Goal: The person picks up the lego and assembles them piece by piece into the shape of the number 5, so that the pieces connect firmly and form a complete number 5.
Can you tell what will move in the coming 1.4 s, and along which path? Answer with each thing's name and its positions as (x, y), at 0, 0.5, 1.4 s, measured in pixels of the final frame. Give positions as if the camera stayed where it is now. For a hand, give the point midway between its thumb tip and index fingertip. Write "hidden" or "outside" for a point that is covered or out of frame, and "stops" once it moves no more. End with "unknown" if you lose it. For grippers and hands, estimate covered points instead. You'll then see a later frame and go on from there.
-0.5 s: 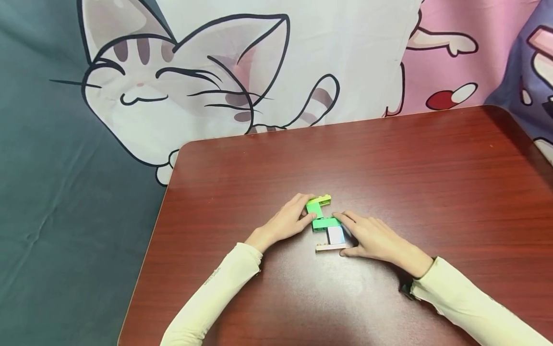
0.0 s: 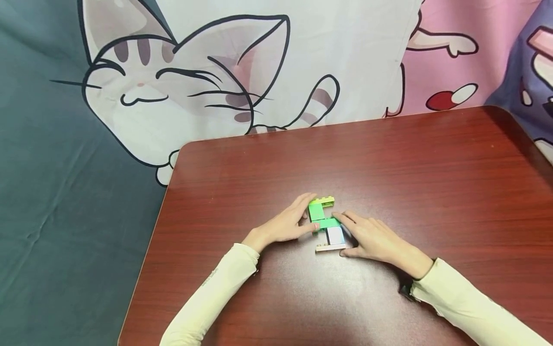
right hand: (337, 236) (335, 223) (320, 215)

